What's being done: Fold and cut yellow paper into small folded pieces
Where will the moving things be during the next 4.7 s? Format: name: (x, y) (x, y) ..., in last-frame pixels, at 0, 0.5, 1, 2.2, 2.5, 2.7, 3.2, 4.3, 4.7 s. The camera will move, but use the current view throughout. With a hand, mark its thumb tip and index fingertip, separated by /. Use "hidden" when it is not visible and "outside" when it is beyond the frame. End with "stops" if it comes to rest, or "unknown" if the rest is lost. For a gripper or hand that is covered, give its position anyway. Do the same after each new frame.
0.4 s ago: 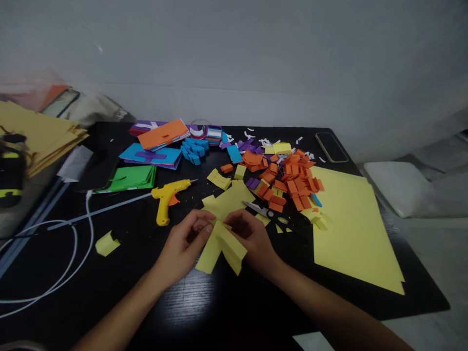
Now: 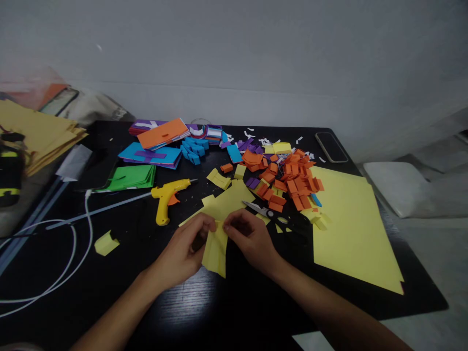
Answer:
left hand: (212, 241)/(215, 235) (217, 237)/(222, 225) (218, 228)/(220, 229) (221, 231)/(219, 234) (222, 232)/(221, 234) (220, 229)/(223, 230) (220, 229)/(215, 235) (217, 233)/(217, 220) (214, 228)/(212, 224)
right hand: (222, 227)/(226, 227) (223, 224)/(226, 223) (222, 225)/(227, 224) (224, 229)/(222, 222) (221, 233)/(219, 225) (223, 233)/(223, 220) (223, 226)/(226, 218) (224, 232)/(219, 222) (221, 229)/(219, 221)

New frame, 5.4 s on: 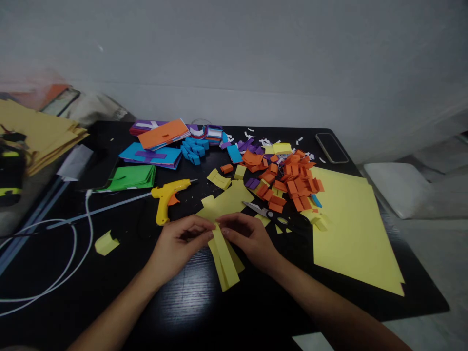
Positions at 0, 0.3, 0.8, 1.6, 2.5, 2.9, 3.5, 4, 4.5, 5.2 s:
right hand: (220, 232)/(216, 224) (218, 236)/(218, 231) (220, 235)/(217, 234) (222, 233)/(218, 237) (220, 236)/(218, 237) (220, 234)/(218, 237) (221, 241)/(213, 242) (220, 242)/(215, 240) (219, 238)/(219, 235) (220, 233)/(220, 230)

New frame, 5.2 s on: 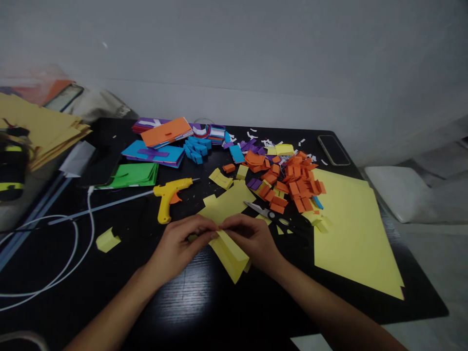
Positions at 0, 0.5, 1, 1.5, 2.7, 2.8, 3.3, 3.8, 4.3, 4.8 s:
folded yellow paper strip: (231, 253) (224, 258) (224, 258) (219, 258) (225, 252) (224, 253) (225, 250) (227, 240) (231, 227) (224, 227)
left hand: (215, 232)/(218, 231) (214, 231)/(218, 232) (213, 231)/(216, 232) (212, 232)/(219, 232) (212, 231)/(217, 229) (212, 231)/(217, 228) (212, 230)/(214, 227) (213, 229)/(212, 228) (211, 228)/(214, 222) (210, 228)/(215, 221)
right hand: (221, 233)/(221, 229) (221, 232)/(221, 225) (221, 231)/(220, 227) (221, 234)/(222, 228) (221, 231)/(220, 230) (221, 231)/(220, 230) (220, 233)/(220, 229) (216, 244)/(221, 225) (232, 227)/(226, 219) (228, 231)/(222, 221)

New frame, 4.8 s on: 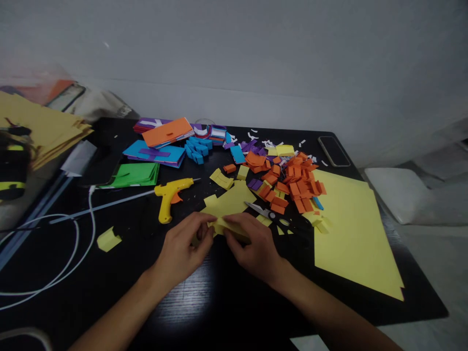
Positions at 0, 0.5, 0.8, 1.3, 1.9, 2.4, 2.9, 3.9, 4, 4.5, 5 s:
folded yellow paper strip: (225, 227) (224, 233) (229, 245) (223, 256) (232, 254) (226, 252) (222, 252) (218, 252) (220, 257) (222, 256) (219, 252)
left hand: (211, 228)/(216, 221) (213, 226)/(216, 219) (211, 226)/(215, 224) (213, 227)/(218, 228) (215, 232)/(222, 230) (212, 231)/(224, 229) (214, 231)/(223, 229) (216, 229)/(215, 226) (218, 231)/(216, 226) (216, 228)/(217, 224) (218, 228)/(221, 234)
right hand: (229, 231)/(222, 221) (226, 230)/(223, 224) (228, 223)/(224, 219) (224, 226)/(225, 230) (224, 228)/(226, 227) (224, 228)/(226, 226) (224, 228)/(225, 228) (223, 241)/(216, 230) (224, 244)/(212, 239) (224, 237)/(219, 234) (222, 237)/(218, 231)

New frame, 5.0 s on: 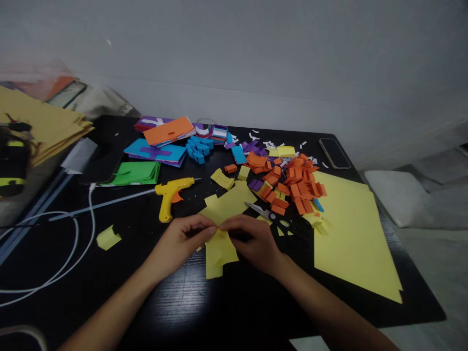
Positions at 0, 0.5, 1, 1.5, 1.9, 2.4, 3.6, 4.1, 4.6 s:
folded yellow paper strip: (219, 252) (219, 248) (219, 250) (219, 253) (218, 253) (216, 253) (217, 261) stops
left hand: (218, 228)/(221, 234) (217, 229)/(221, 233) (217, 228)/(221, 231) (219, 233)/(221, 237) (218, 231)/(219, 236) (220, 234)/(222, 234) (222, 237)/(219, 249) (220, 243)/(217, 253) (220, 242)/(218, 252)
right hand: (223, 237)/(219, 231) (223, 237)/(220, 229) (223, 238)/(220, 231) (224, 241)/(219, 236) (224, 241)/(219, 235) (224, 240)/(221, 234) (222, 244)/(216, 238) (219, 249)/(215, 244) (220, 249)/(217, 242)

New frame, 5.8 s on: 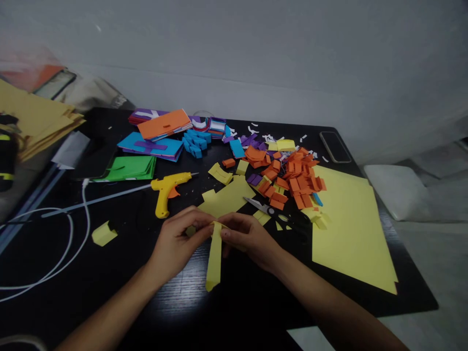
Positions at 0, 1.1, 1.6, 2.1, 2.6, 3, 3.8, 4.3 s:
folded yellow paper strip: (214, 254) (214, 242) (213, 242) (213, 242) (213, 246) (211, 247) (212, 241) (215, 239)
right hand: (219, 236)/(214, 228) (222, 221)/(217, 223) (223, 220)/(216, 222) (223, 223)/(216, 224) (220, 227)/(215, 223) (219, 230)/(215, 227) (226, 223)/(217, 228) (223, 224)/(219, 219)

